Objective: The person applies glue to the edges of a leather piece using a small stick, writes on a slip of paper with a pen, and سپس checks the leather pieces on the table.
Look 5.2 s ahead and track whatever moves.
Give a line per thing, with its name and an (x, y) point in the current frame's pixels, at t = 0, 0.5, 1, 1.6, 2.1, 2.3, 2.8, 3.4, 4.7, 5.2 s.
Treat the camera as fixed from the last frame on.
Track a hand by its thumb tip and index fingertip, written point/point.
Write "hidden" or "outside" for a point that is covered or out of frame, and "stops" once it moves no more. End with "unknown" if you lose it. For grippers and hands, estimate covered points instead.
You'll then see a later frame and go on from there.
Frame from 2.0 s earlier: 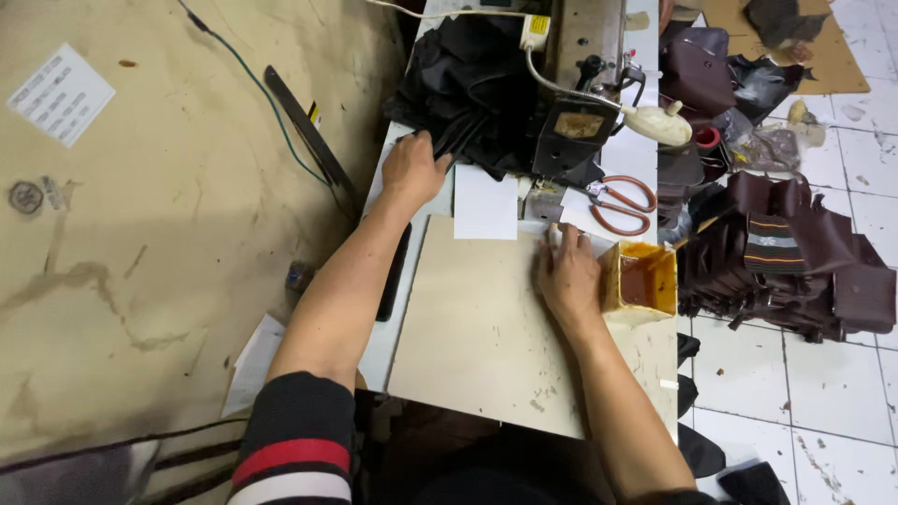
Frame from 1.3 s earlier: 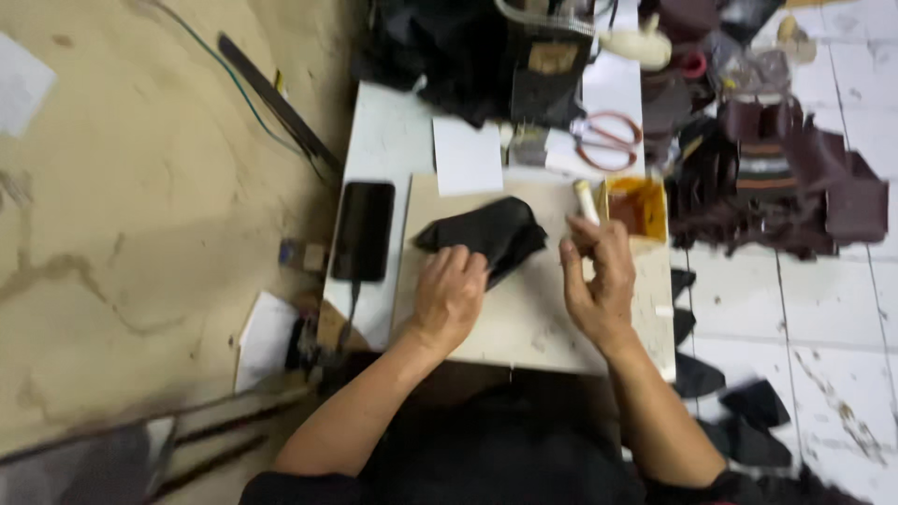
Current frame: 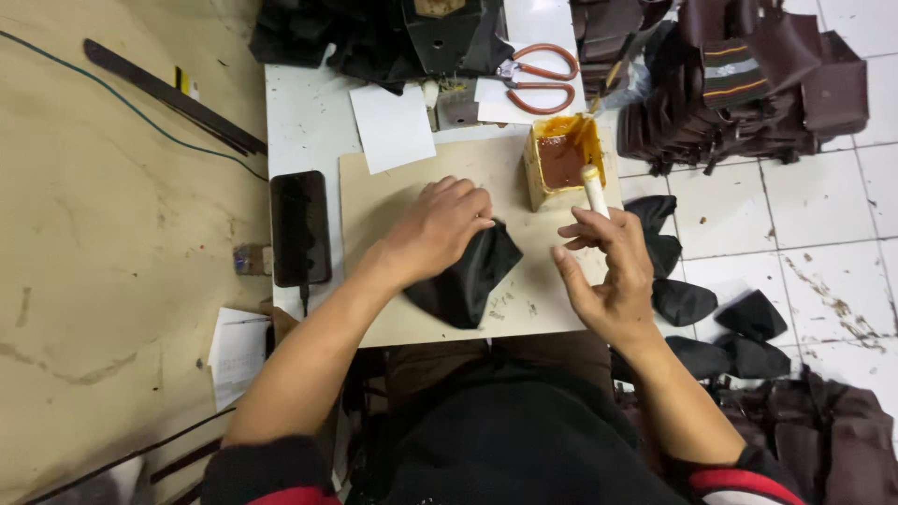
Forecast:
black fabric pouch piece: (474, 275) (491, 266) (483, 284) (479, 259) (452, 259) (453, 256) (463, 248) (471, 236) (491, 235) (479, 223)
small white glue applicator stick: (595, 192) (542, 171) (517, 162) (529, 152) (587, 169) (571, 153) (574, 159) (659, 164) (505, 216) (500, 236)
left hand: (490, 226)/(480, 221) (479, 291)/(476, 266) (464, 252)/(475, 252) (444, 272)/(455, 253) (414, 281)/(416, 254) (417, 286)/(419, 252) (436, 286)/(434, 245) (457, 279)/(455, 227) (470, 278)/(473, 220) (470, 279)/(472, 217)
right hand: (561, 247)/(579, 209) (521, 235)/(530, 192) (496, 239)/(503, 182) (542, 184)/(531, 161) (573, 161)/(584, 153) (575, 148)/(576, 143) (583, 146)/(580, 149) (687, 150)/(682, 142) (520, 207)/(508, 206) (515, 231)/(512, 240)

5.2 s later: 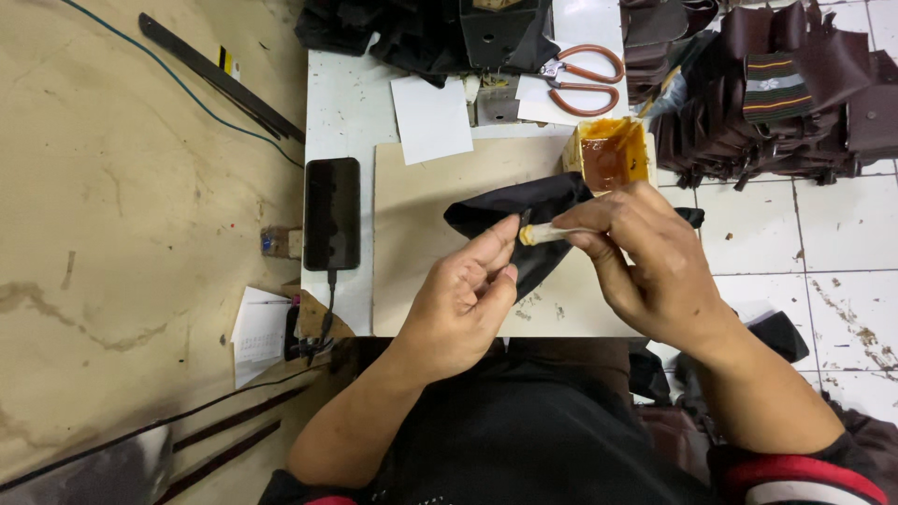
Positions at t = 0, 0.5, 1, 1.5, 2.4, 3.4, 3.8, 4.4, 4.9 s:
black fabric pouch piece: (526, 217) (529, 219) (528, 228) (525, 226) (503, 249) (521, 239) (521, 242) (514, 221) (523, 254)
small white glue applicator stick: (553, 231) (543, 232) (561, 212) (533, 237) (614, 164) (558, 199) (542, 208) (534, 235) (530, 236)
left hand: (513, 273)/(519, 212) (510, 282)/(512, 215) (506, 276)/(512, 216) (511, 274)/(507, 215) (476, 254)/(483, 228) (505, 252)/(505, 217) (504, 252)/(504, 214) (505, 257)/(505, 213) (504, 268)/(499, 220)
right hand: (570, 227)/(565, 236) (561, 229)/(562, 245) (580, 209)/(584, 226) (561, 242)/(546, 234) (622, 151)/(623, 157) (579, 187)/(564, 185) (561, 201)/(549, 192) (552, 229)/(544, 227) (549, 231)/(544, 233)

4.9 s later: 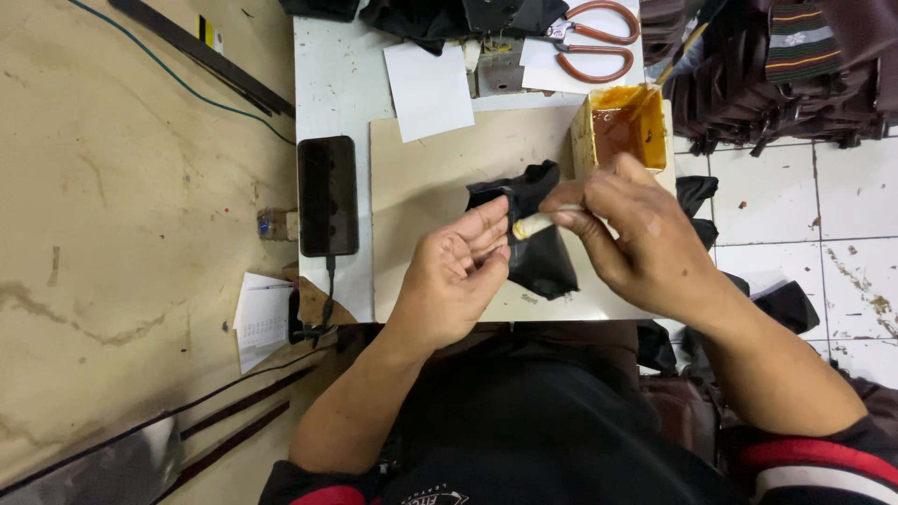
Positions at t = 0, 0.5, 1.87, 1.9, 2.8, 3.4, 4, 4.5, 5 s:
black fabric pouch piece: (530, 238) (528, 219) (524, 236) (524, 239) (519, 228) (514, 245) (536, 243) (532, 247) (526, 239)
small white glue applicator stick: (539, 222) (535, 228) (542, 220) (538, 223) (627, 131) (648, 165) (560, 191) (533, 206) (534, 199)
left hand: (511, 254)/(505, 201) (513, 256)/(501, 200) (511, 245)/(508, 200) (511, 245)/(509, 200) (492, 240)/(497, 219) (466, 232)/(454, 203) (501, 233)/(497, 188) (504, 239)/(500, 193) (503, 242)/(499, 195)
right hand: (559, 216)/(554, 218) (556, 221)/(548, 223) (562, 222)/(554, 214) (558, 229)/(551, 220) (618, 129)/(632, 123) (661, 144)/(655, 161) (587, 184)/(573, 175) (563, 197)/(560, 208) (559, 190)/(555, 192)

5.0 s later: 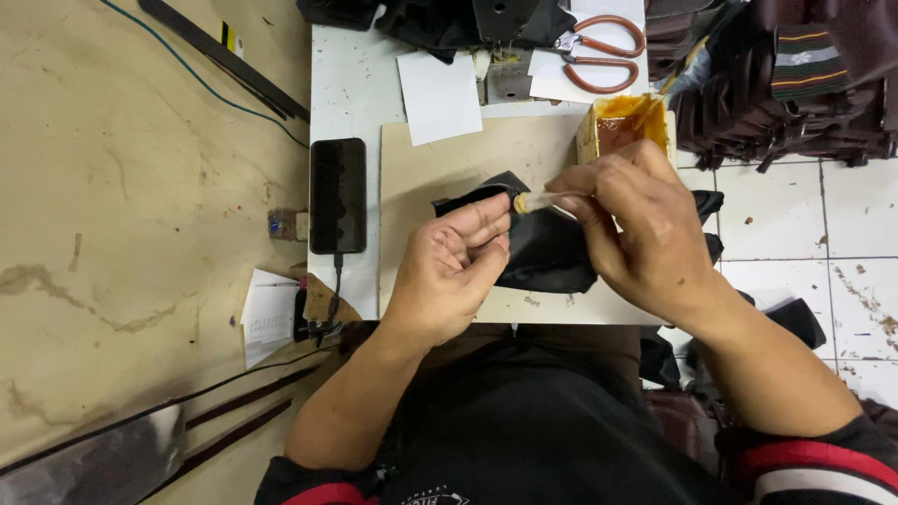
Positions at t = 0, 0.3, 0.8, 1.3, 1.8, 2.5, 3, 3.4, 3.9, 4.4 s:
black fabric pouch piece: (533, 241) (530, 245) (521, 211) (517, 198) (529, 214) (517, 225) (543, 247) (535, 242) (530, 236) (543, 250)
small white glue applicator stick: (542, 201) (533, 225) (532, 217) (527, 226) (560, 182) (536, 218) (584, 221) (551, 254) (546, 242) (543, 211)
left hand: (510, 244)/(508, 199) (509, 243)/(505, 193) (509, 237)/(508, 204) (505, 231)/(505, 184) (506, 243)/(513, 230) (520, 254)/(524, 264) (521, 260)/(523, 244) (520, 260)/(525, 251) (518, 255)/(523, 246) (529, 263)/(534, 256)
right hand: (567, 193)/(562, 195) (560, 219)/(544, 216) (555, 211)/(545, 208) (548, 219)/(537, 216) (587, 179)/(577, 178) (570, 220)/(551, 214) (621, 221)/(609, 222) (587, 250)/(566, 245) (580, 239)/(561, 235) (573, 206)/(558, 205)

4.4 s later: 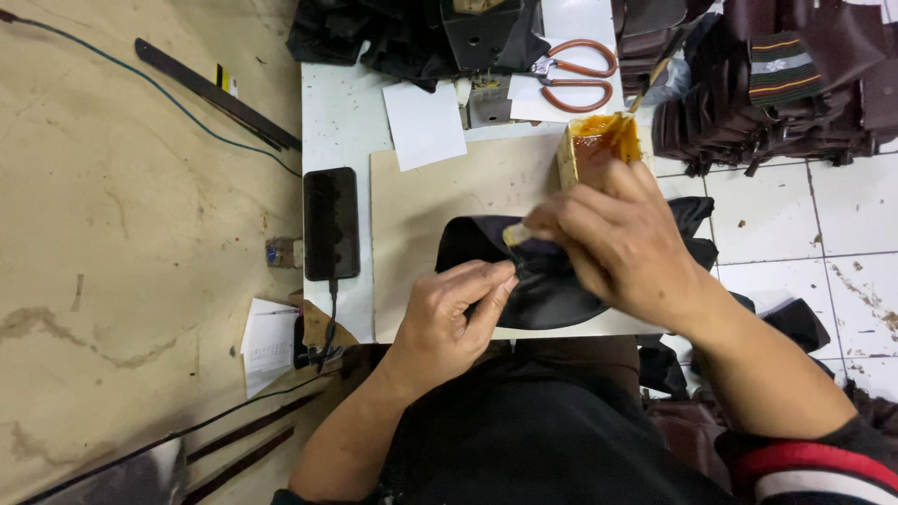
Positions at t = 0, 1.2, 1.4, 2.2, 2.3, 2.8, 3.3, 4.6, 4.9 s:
black fabric pouch piece: (526, 269) (508, 244) (506, 235) (515, 250) (516, 250) (508, 225) (513, 222) (524, 238) (524, 234)
small white glue applicator stick: (523, 233) (637, 187) (609, 230) (523, 229) (520, 229) (512, 249) (510, 239) (560, 179) (559, 161)
left hand: (513, 283)/(518, 276) (471, 245)/(479, 229) (481, 243)/(481, 215) (493, 264)/(493, 225) (493, 263)/(493, 223) (489, 264)/(492, 219) (498, 273)/(489, 221) (498, 274)/(500, 216) (505, 283)/(509, 226)
right hand: (551, 227)/(538, 226) (662, 170)/(647, 170) (637, 225)/(628, 223) (552, 225)/(540, 220) (549, 224)/(537, 226) (542, 243)/(527, 243) (538, 234)/(529, 233) (581, 167)/(572, 165) (582, 148)/(573, 148)

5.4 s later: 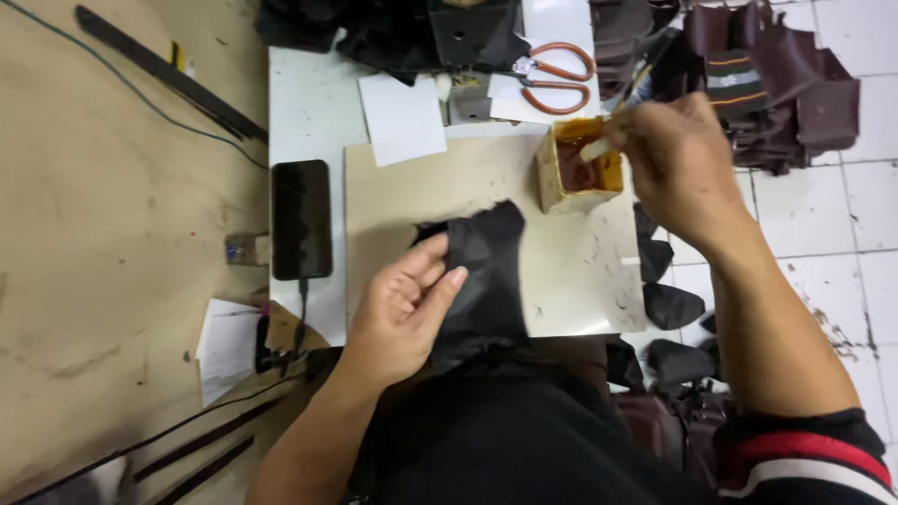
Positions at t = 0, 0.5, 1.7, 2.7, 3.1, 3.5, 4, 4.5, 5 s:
black fabric pouch piece: (477, 278) (479, 241) (492, 256) (475, 234) (498, 291) (498, 284) (466, 272) (466, 260) (489, 266)
small white glue applicator stick: (598, 147) (590, 163) (503, 228) (492, 265) (491, 259) (500, 222) (591, 164) (607, 173) (518, 213)
left hand: (460, 280)/(447, 237) (463, 280)/(452, 221) (487, 289)/(470, 217) (483, 296)/(467, 216) (481, 296)/(470, 244) (483, 302)/(473, 249) (447, 281)/(442, 240) (448, 264)/(443, 221) (466, 269)/(464, 223)
right hand: (624, 136)/(613, 134) (600, 151)/(581, 128) (525, 218)/(517, 224) (521, 259)/(506, 258) (519, 254)/(510, 253) (517, 217)/(522, 216) (595, 154)/(605, 156) (626, 153)/(639, 167) (540, 207)/(529, 195)

